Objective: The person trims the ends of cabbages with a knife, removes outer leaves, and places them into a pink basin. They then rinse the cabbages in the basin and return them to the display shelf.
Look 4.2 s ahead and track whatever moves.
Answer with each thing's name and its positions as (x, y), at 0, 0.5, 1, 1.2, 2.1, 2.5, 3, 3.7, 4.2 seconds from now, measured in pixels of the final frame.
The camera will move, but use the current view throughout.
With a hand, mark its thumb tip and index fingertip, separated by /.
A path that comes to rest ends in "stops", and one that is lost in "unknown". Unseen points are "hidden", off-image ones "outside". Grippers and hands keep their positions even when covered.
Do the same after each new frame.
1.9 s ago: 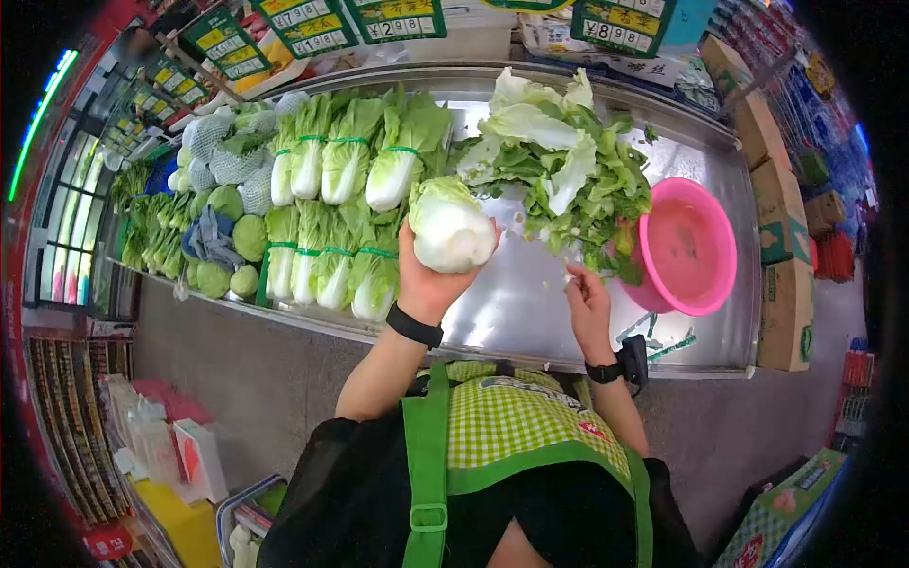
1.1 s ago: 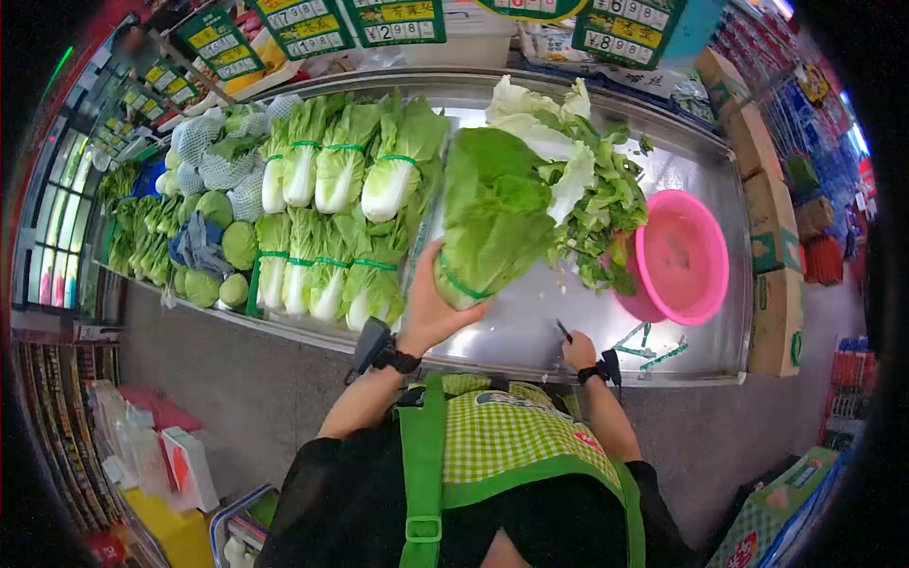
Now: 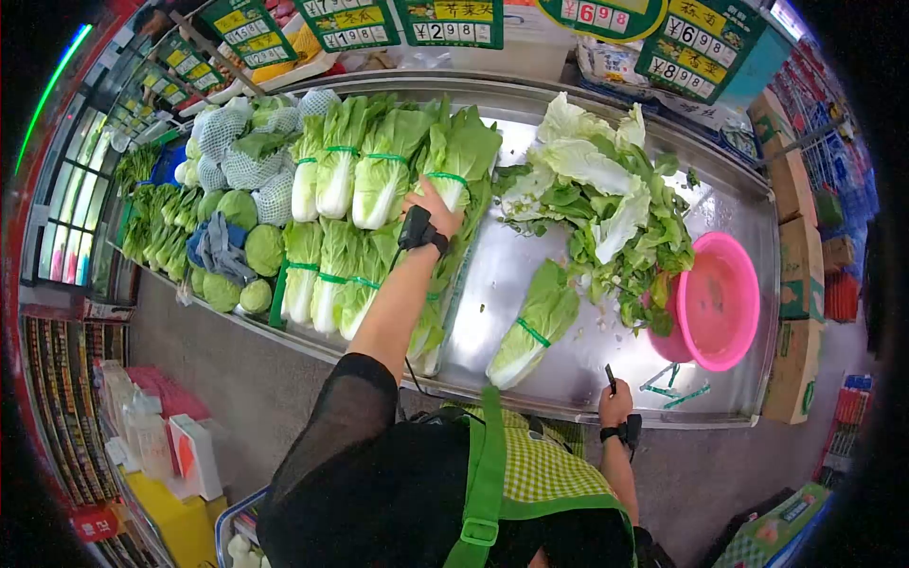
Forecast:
napa cabbage with green band: (533, 327) (533, 327) (533, 327) (533, 327) (533, 327) (533, 327) (533, 327) (687, 371) (771, 340)
napa cabbage with green band: (450, 173) (455, 179) (461, 241) (462, 250) (449, 285) (483, 296) (386, 261) (523, 294) (717, 324)
left hand: (459, 214)/(421, 177) (439, 222)/(426, 192) (413, 266)/(478, 252) (418, 260)/(475, 246) (420, 283)/(468, 278) (465, 290)/(512, 286) (348, 292)/(393, 271) (471, 347)/(508, 325) (703, 381)/(679, 335)
right hand: (610, 388)/(612, 382) (606, 386)/(610, 385) (602, 382)/(606, 378) (591, 375)/(603, 369) (490, 362)/(499, 340) (520, 386)/(523, 388) (517, 356)/(560, 350) (643, 401)/(656, 370) (740, 344)/(735, 330)

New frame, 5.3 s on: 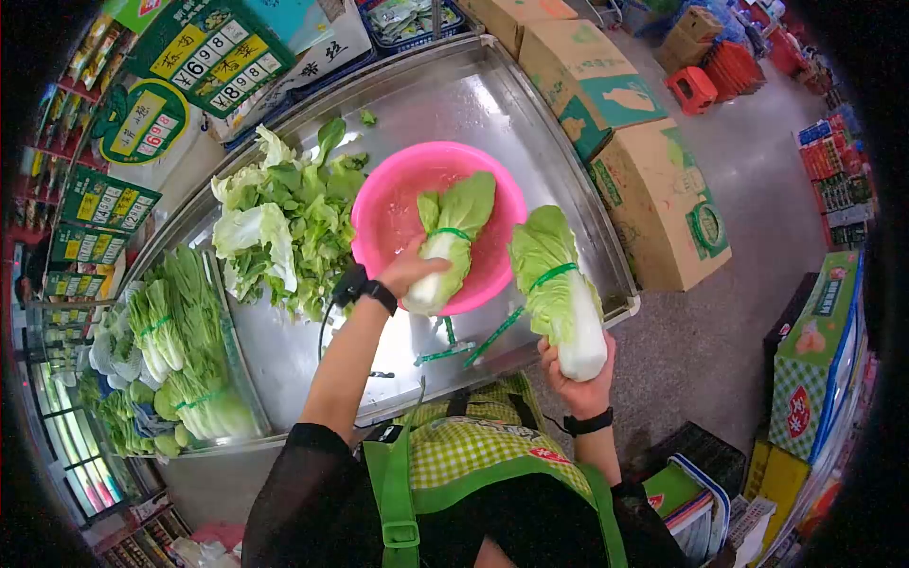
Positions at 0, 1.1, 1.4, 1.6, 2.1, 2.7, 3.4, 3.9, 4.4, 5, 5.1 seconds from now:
napa cabbage with green band: (560, 291) (478, 253) (443, 263) (425, 266) (434, 211) (446, 195) (260, 347) (228, 458) (179, 457) (200, 480) (183, 478)
napa cabbage with green band: (449, 244) (407, 271) (409, 280) (400, 281) (384, 216) (397, 206) (286, 304) (257, 409) (203, 426) (234, 450) (211, 447)
left hand: (447, 265)/(434, 236) (379, 260)/(416, 252) (393, 287)/(426, 279) (390, 300)/(415, 288) (419, 285)/(389, 236) (427, 263)/(399, 230) (313, 336)/(317, 320) (251, 409)/(270, 397) (209, 439)/(221, 426) (224, 448)/(237, 439) (214, 456)/(223, 446)
right hand: (602, 329)/(554, 321) (550, 269)/(514, 269) (501, 290)/(482, 277) (490, 303)/(473, 275) (464, 276)/(458, 217) (458, 251)/(466, 201) (374, 316)/(376, 289) (275, 400)/(282, 393) (226, 420)/(235, 409) (231, 437)/(241, 433) (217, 448)/(227, 443)

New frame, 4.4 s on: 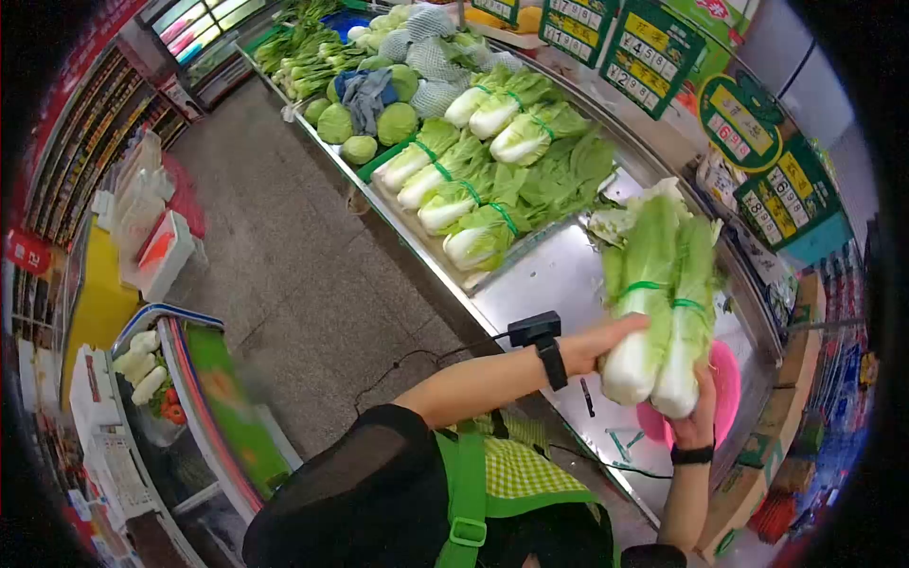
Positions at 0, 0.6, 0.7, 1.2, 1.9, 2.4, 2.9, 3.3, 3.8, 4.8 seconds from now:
napa cabbage with green band: (687, 318) (617, 328) (606, 290) (280, 172) (173, 113) (177, 84) (213, 41) (246, 26) (266, 37) (250, 36)
napa cabbage with green band: (641, 301) (567, 319) (552, 278) (264, 192) (176, 146) (177, 113) (212, 60) (247, 32) (273, 42) (250, 30)
left hand: (646, 322)/(656, 333) (575, 310)/(593, 327) (553, 292)/(574, 306) (271, 206)/(294, 209) (175, 157)/(184, 157) (177, 121)/(182, 122) (209, 67)/(212, 68) (241, 41)/(244, 39) (265, 51)/(270, 51) (250, 38)/(257, 36)
right hand: (700, 362)/(682, 353) (636, 341)/(612, 337) (621, 325)/(599, 321) (325, 200)/(321, 207) (194, 136)/(194, 143) (188, 104)/(190, 107) (217, 60)/(222, 59) (246, 44)/(255, 41) (262, 54)/(272, 54) (225, 94)/(228, 95)

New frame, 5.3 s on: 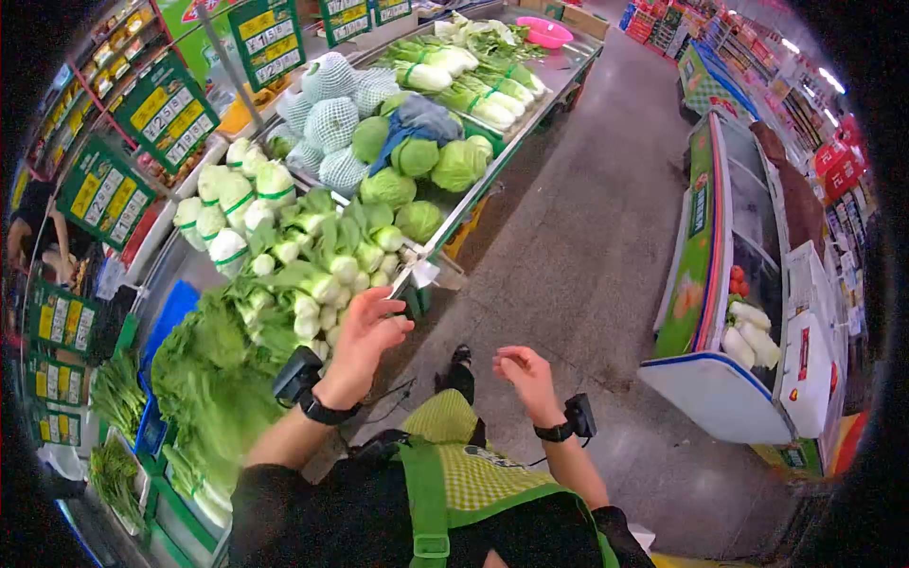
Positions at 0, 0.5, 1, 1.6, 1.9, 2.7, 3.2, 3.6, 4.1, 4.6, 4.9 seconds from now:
large napa cabbage with green band: (425, 77) (425, 77) (425, 77) (431, 74) (432, 74) (470, 51) (471, 63) (470, 122) (485, 132) (480, 92) (508, 74)
slim napa cabbage with green band: (442, 62) (442, 62) (442, 62) (442, 62) (442, 62) (442, 62) (442, 62) (442, 62) (429, 53) (510, 12) (553, 25)
left hand: (396, 317)/(389, 290) (543, 135)/(536, 130) (534, 93)/(528, 94) (504, 71)/(499, 72) (500, 71)/(494, 74) (511, 22)/(511, 32) (501, 23)/(500, 28) (507, 69)/(495, 79) (514, 79)/(498, 91) (517, 41)/(507, 51) (550, 33)/(541, 42)
right hand: (504, 362)/(501, 355) (625, 267)/(622, 268) (588, 95)/(586, 93) (468, 71)/(464, 48) (465, 66)/(458, 43) (522, 14)/(510, 20) (528, 12)/(518, 21) (470, 56)/(461, 50) (450, 62)/(444, 53) (541, 16)/(523, 23) (583, 31)/(567, 36)

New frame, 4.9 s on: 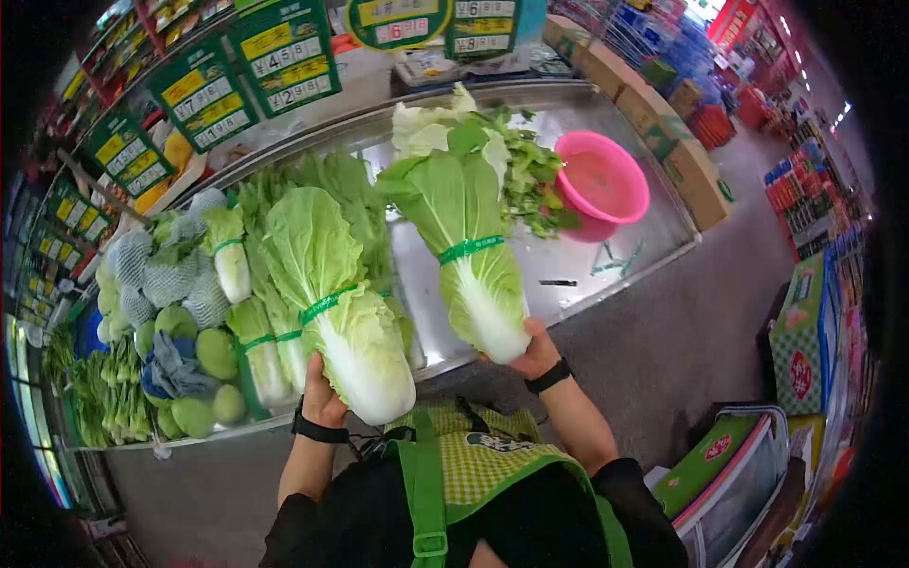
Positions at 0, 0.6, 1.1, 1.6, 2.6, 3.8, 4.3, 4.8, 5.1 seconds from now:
large napa cabbage with green band: (341, 310) (507, 251) (570, 180) (626, 157) (639, 156) (643, 142) (635, 139) (658, 133) (637, 133)
slim napa cabbage with green band: (469, 256) (621, 195) (612, 179) (624, 174) (688, 176) (688, 174) (683, 169) (661, 146) (625, 144)
left hand: (313, 352)/(346, 326) (475, 282)/(487, 273) (548, 213)/(543, 214) (616, 197)/(596, 197) (616, 181)/(604, 181) (611, 172)/(619, 168) (602, 168)/(612, 164) (633, 160)/(622, 161) (622, 175)/(602, 160)
right hand: (528, 319)/(488, 301) (633, 246)/(638, 222) (620, 198)/(626, 188) (646, 186)/(631, 185) (708, 195)/(691, 194) (709, 194)/(693, 195) (705, 188)/(690, 191) (680, 176)/(664, 173) (641, 176)/(627, 159)

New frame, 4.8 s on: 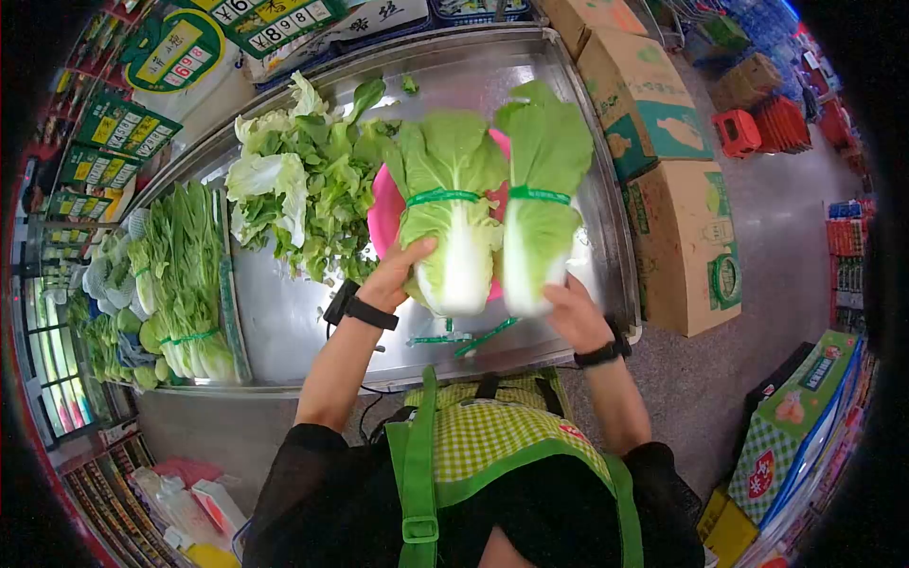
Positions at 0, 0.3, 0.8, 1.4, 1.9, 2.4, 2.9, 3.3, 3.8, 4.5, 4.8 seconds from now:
large napa cabbage with green band: (449, 216) (426, 195) (425, 196) (409, 260) (347, 350) (279, 384) (269, 383) (226, 381) (257, 392) (242, 398) (208, 426)
slim napa cabbage with green band: (540, 202) (493, 170) (481, 174) (475, 192) (378, 329) (306, 358) (282, 355) (237, 340) (270, 359) (242, 375) (203, 416)
left hand: (432, 240)/(442, 221) (449, 241)/(422, 207) (449, 233)/(420, 213) (409, 277)/(433, 260) (331, 338)/(364, 330) (259, 375)/(285, 365) (254, 378)/(275, 367) (223, 392)/(242, 375) (245, 392)/(265, 377) (236, 407)/(257, 392) (203, 434)/(213, 419)
right hand: (551, 285)/(535, 256) (494, 244)/(497, 197) (485, 242)/(506, 198) (529, 268)/(514, 237) (403, 347)/(401, 338) (307, 357)/(311, 350) (295, 366)/(297, 359) (267, 372)/(269, 358) (286, 372)/(290, 364) (262, 402)/(266, 389) (222, 447)/(223, 426)

